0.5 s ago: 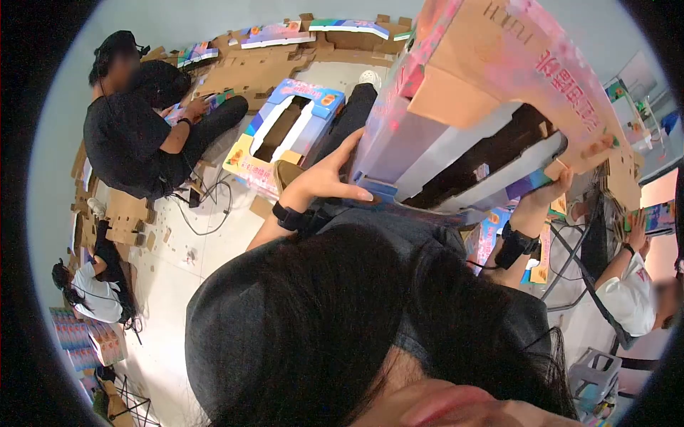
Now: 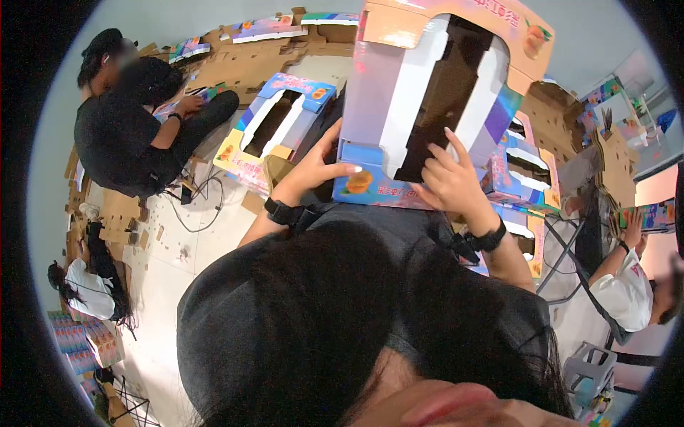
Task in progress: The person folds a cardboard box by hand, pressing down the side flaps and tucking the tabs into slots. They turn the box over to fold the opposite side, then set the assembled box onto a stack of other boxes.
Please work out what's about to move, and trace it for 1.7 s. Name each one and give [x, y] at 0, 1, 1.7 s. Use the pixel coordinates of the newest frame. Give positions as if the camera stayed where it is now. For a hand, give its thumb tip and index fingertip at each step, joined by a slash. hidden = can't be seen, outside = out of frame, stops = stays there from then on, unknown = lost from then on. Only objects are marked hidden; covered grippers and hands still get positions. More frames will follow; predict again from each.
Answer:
colorful printed cardboard fruit box: [440, 101] [455, 115] [515, 150]
left hand: [355, 170]/[348, 121] [327, 129]/[339, 111] [346, 138]/[361, 136]
right hand: [415, 185]/[434, 178] [419, 161]/[439, 164] [450, 183]/[482, 178]

